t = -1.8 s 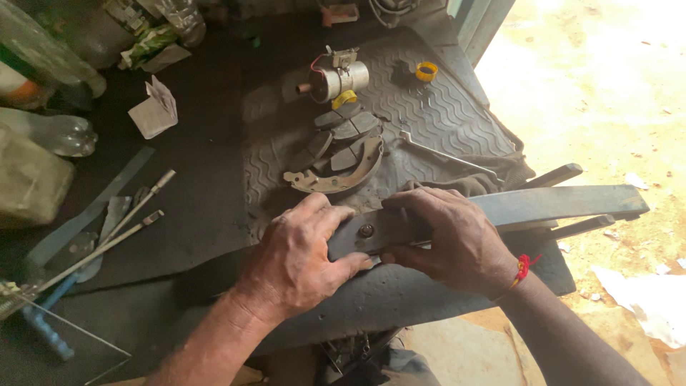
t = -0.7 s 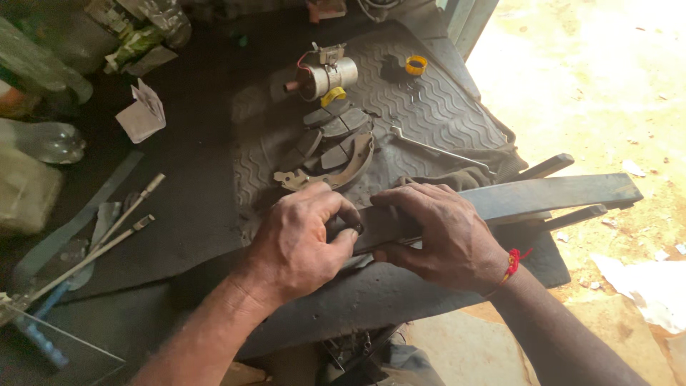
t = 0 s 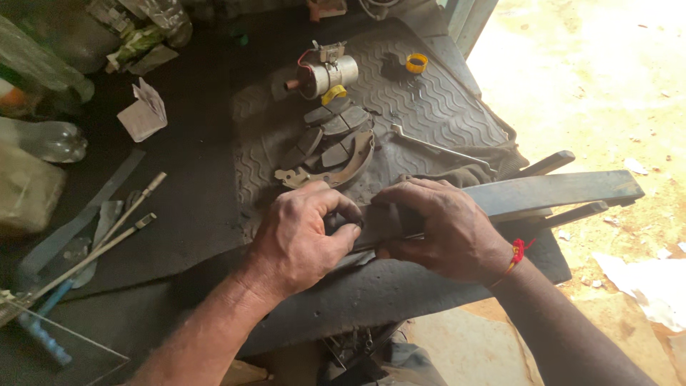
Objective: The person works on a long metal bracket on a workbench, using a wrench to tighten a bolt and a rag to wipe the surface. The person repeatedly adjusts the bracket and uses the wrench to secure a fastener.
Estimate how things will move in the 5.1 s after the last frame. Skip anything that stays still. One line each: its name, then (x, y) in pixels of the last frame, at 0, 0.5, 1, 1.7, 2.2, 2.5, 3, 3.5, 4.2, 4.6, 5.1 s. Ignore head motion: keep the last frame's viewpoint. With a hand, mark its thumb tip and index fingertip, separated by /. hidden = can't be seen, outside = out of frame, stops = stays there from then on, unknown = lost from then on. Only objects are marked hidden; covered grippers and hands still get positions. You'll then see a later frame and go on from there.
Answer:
left hand: (355, 228)/(352, 218) (347, 229)/(348, 204) (331, 211)/(323, 202) (363, 237)/(367, 213) (364, 229)/(361, 216) (363, 233)/(353, 208) (363, 231)/(358, 217) (368, 233)/(351, 218) (361, 234)/(361, 211) (372, 254)/(353, 198) (370, 259)/(357, 209)
right hand: (380, 256)/(376, 202) (379, 261)/(375, 199) (450, 285)/(470, 245) (447, 278)/(449, 245) (451, 274)/(451, 242) (445, 268)/(447, 242) (439, 269)/(443, 244) (439, 270)/(443, 245) (437, 270)/(441, 246) stops

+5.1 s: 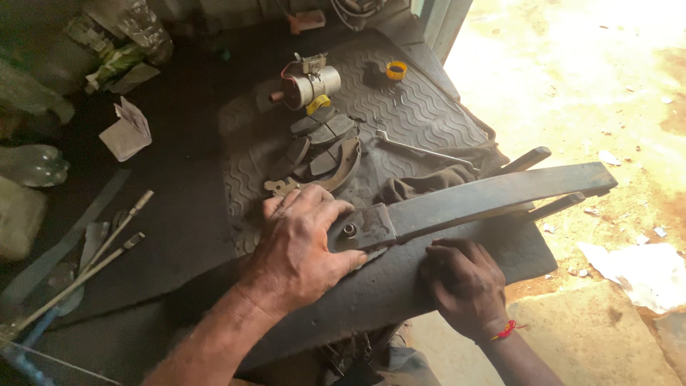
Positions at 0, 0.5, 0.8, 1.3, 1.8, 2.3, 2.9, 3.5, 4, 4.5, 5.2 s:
small metal plate with hole: (350, 231) (351, 231) (350, 226) (343, 222) (336, 205) (327, 199) (322, 201) (323, 199) (313, 196) (314, 207) (322, 208)
left hand: (364, 262)/(349, 214) (364, 262)/(351, 210) (364, 256)/(345, 206) (350, 227)/(350, 210) (342, 210)/(339, 192) (317, 211)/(315, 183) (322, 208)/(320, 187) (323, 206)/(320, 184) (311, 208)/(311, 183) (314, 222)/(313, 199) (320, 220)/(316, 195)
right hand: (433, 274)/(432, 249) (433, 274)/(432, 248) (431, 275)/(430, 249) (432, 274)/(430, 248) (432, 274)/(431, 251) (426, 268)/(429, 246) (344, 235)/(356, 226) (345, 234)/(335, 218) (340, 239)/(336, 225) (370, 257)/(352, 241) (378, 230)/(373, 212)

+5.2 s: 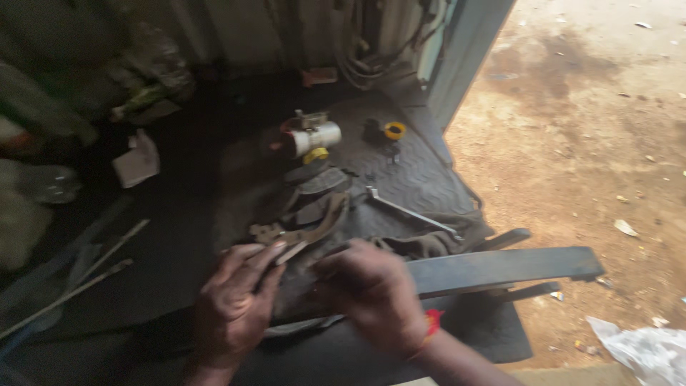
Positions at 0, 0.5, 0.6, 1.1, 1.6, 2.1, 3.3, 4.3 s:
small metal plate with hole: (284, 257) (262, 250) (264, 251) (269, 255) (271, 254) (272, 256) (274, 266) (304, 295)
left hand: (280, 269)/(279, 244) (260, 261)/(257, 243) (261, 262)/(256, 243) (266, 267)/(262, 243) (268, 266)/(265, 242) (267, 268)/(266, 242) (271, 276)/(269, 246) (313, 328)/(299, 261)
right hand: (327, 289)/(324, 271) (330, 274)/(336, 275) (340, 265)/(338, 257) (301, 301)/(314, 293) (285, 309)/(302, 279) (283, 305)/(308, 283) (406, 329)/(414, 325) (407, 344)/(430, 343)

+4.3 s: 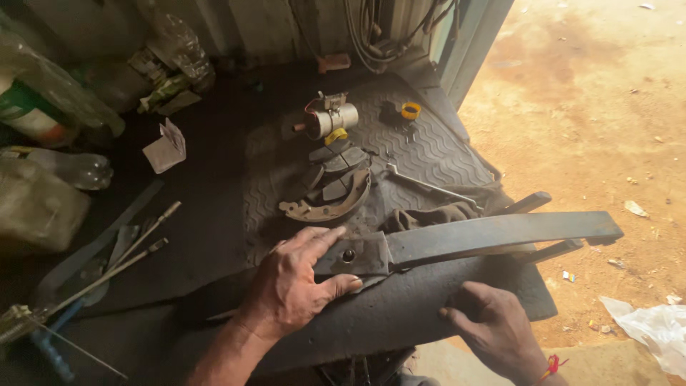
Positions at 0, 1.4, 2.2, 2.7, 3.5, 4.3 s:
small metal plate with hole: (349, 256) (319, 251) (358, 257) (362, 266) (352, 254) (346, 265)
left hand: (362, 284)/(342, 227) (311, 254)/(303, 249) (351, 259)/(338, 255) (359, 264)/(348, 257) (358, 277)/(349, 249) (350, 288)/(332, 238)
right hand: (442, 307)/(463, 306) (450, 297)/(447, 285) (447, 298)/(452, 294) (451, 272)/(454, 267) (444, 298)/(448, 293) (418, 190)/(423, 191)

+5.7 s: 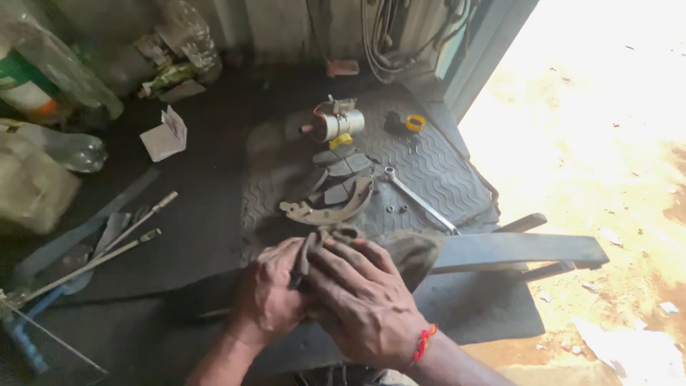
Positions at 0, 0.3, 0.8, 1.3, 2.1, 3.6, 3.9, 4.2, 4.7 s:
small metal plate with hole: hidden (327, 259) (326, 265) (349, 257) (337, 265) hidden (300, 273) hidden hidden
dark olive rag: (370, 255) (372, 253) (388, 254) (472, 247) (496, 255) (322, 265) (365, 195) (426, 231) (431, 246)
left hand: (332, 288)/(316, 240) (344, 284)/(322, 236) (348, 286)/(323, 238) (345, 286)/(323, 242) (342, 292)/(312, 246) (326, 294)/(304, 218) (329, 293)/(302, 218) (329, 278)/(300, 214) (446, 318)/(411, 293)
right hand: (325, 315)/(310, 276) (385, 285)/(370, 242) (372, 286)/(345, 234) (483, 285)/(473, 246) (517, 285)/(506, 236) (319, 296)/(297, 261) (381, 209)/(361, 194) (461, 198)/(434, 191) (464, 218)/(425, 220)

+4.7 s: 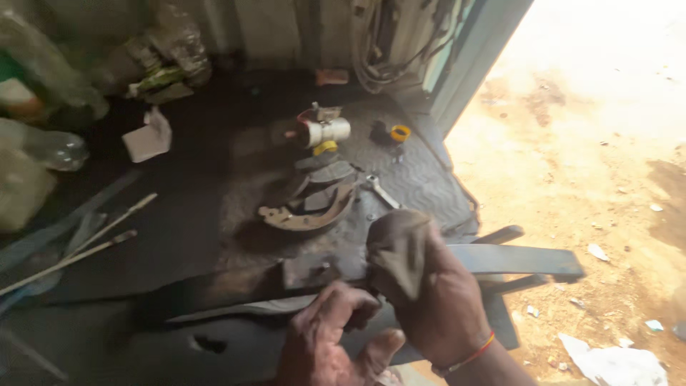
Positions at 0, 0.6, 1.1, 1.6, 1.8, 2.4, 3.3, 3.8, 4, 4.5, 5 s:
small metal plate with hole: hidden hidden (428, 324) (410, 308) stops
dark olive rag: (399, 252) (470, 278) (657, 250) (537, 325) (471, 315) (490, 331) (304, 264) (336, 264) (348, 261) (348, 237) (340, 253)
left hand: (404, 326)/(373, 300) (458, 329)/(455, 314) (426, 341)/(424, 353) (392, 323)/(377, 297) (409, 328)/(429, 318) outside/(463, 343) (311, 293)/(307, 266) (344, 303)/(341, 275) (343, 282)/(348, 239) (352, 250)/(340, 233) (368, 220)/(348, 215)
right hand: (430, 225)/(391, 226) (499, 263)/(475, 262) (632, 258)/(622, 253) (549, 322)/(537, 299) (474, 345)/(466, 308) (521, 343)/(492, 310) (415, 293)/(421, 247) (410, 292)/(422, 243) stops

